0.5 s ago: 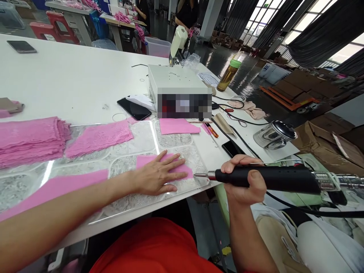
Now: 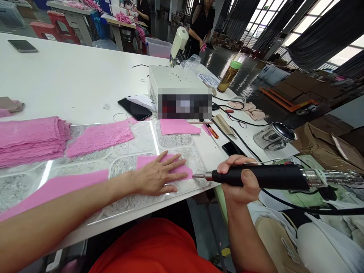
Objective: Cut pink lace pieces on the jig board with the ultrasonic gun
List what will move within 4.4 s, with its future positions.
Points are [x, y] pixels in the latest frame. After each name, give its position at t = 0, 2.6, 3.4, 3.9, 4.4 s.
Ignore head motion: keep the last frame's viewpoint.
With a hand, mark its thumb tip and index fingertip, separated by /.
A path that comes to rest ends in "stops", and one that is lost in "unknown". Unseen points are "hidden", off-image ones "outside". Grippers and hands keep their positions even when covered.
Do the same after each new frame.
black ultrasonic gun with metal tip: [266, 177] [239, 177] [218, 178] [200, 178] [181, 174]
right hand: [242, 171]/[237, 166] [234, 183]/[237, 173] unknown

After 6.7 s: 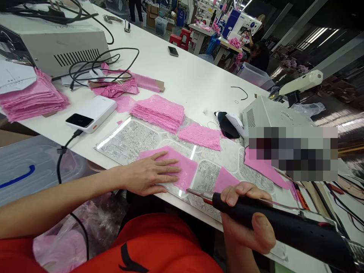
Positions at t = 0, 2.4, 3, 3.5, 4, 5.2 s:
black ultrasonic gun with metal tip: [282, 226] hidden hidden [225, 191] [181, 169] [204, 157]
left hand: [166, 190]/[180, 181] [138, 162]/[139, 166] [133, 162]/[137, 167] [125, 157]/[141, 164] stops

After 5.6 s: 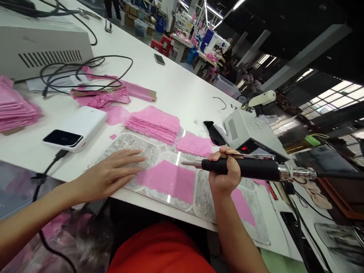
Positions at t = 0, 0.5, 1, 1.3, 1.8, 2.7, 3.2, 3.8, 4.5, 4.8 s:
black ultrasonic gun with metal tip: [243, 167] [252, 171] [254, 172] [251, 170] [224, 161] [258, 165] [263, 173] [262, 172] [275, 189] [274, 189]
left hand: [132, 174]/[146, 170] [154, 175]/[168, 173] [154, 175]/[168, 172] [154, 175]/[167, 173] [155, 178]/[165, 174] [152, 175]/[166, 174] [153, 175]/[168, 172] [153, 175]/[168, 172] [189, 216]/[198, 209] [189, 216]/[197, 210]
right hand: [228, 159]/[227, 155] [237, 163]/[236, 158] [238, 163]/[237, 158] [235, 161]/[233, 156] [207, 153]/[207, 149] [238, 157]/[235, 155] [245, 165]/[242, 162] [244, 165]/[243, 163] [254, 186]/[250, 179] [251, 185]/[248, 180]

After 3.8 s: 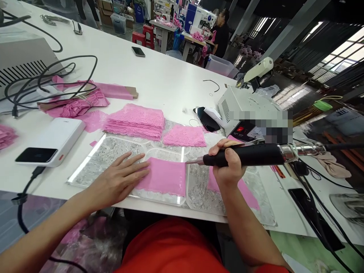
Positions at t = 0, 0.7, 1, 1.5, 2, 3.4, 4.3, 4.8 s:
black ultrasonic gun with metal tip: [246, 155] [261, 172] [259, 172] [262, 172] [255, 171] [225, 155] [211, 150] [189, 149]
left hand: [136, 177]/[151, 172] [179, 212]/[188, 204] [179, 213]/[188, 204] [178, 214]/[187, 205] [179, 214]/[187, 205] [141, 187]/[150, 175] [136, 190]/[144, 180] [127, 202]/[137, 187]
right hand: [228, 151]/[226, 149] [239, 172]/[234, 166] [234, 172]/[231, 167] [239, 168]/[235, 163] [232, 166]/[230, 161] [204, 150]/[204, 149] [191, 145]/[192, 143] [170, 147]/[171, 144]

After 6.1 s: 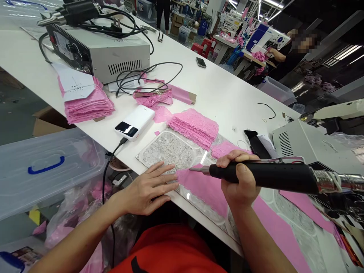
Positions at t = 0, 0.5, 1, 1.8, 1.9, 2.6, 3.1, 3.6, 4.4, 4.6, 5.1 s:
black ultrasonic gun with metal tip: [266, 175] [251, 175] [252, 175] [259, 178] [262, 178] [251, 178] [270, 179] outside outside outside outside
left hand: [168, 195]/[180, 187] [167, 195]/[179, 188] [167, 194]/[179, 187] [166, 193]/[179, 187] [166, 192]/[180, 186] [167, 192]/[180, 185] [166, 190]/[181, 185] [219, 221]/[242, 225] [263, 237]/[266, 227] [262, 236]/[265, 228] [253, 238]/[263, 234]
right hand: [238, 164]/[238, 163] [224, 165]/[224, 162] [224, 165]/[224, 162] [230, 167]/[231, 163] [233, 167]/[233, 164] [223, 168]/[224, 163] [236, 167]/[237, 162] outside outside outside outside

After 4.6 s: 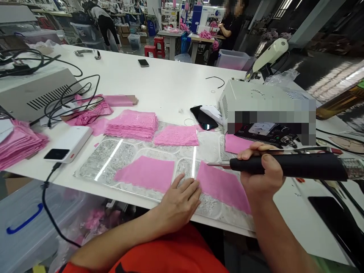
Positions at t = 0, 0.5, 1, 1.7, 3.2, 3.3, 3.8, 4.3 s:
black ultrasonic gun with metal tip: [290, 165] [288, 172] [231, 163] [264, 161] [343, 187] [342, 187] [337, 184] [336, 184]
left hand: [199, 199]/[203, 191] [180, 205]/[187, 197] [168, 207]/[173, 200] [194, 210]/[199, 197] [195, 209]/[203, 200] [194, 209]/[203, 200] stops
right hand: [262, 156]/[260, 151] [257, 162]/[253, 156] [210, 158]/[209, 153] [242, 155]/[240, 151] [309, 174]/[305, 170] [306, 173]/[302, 170] [303, 172]/[300, 168] [301, 172]/[298, 168]

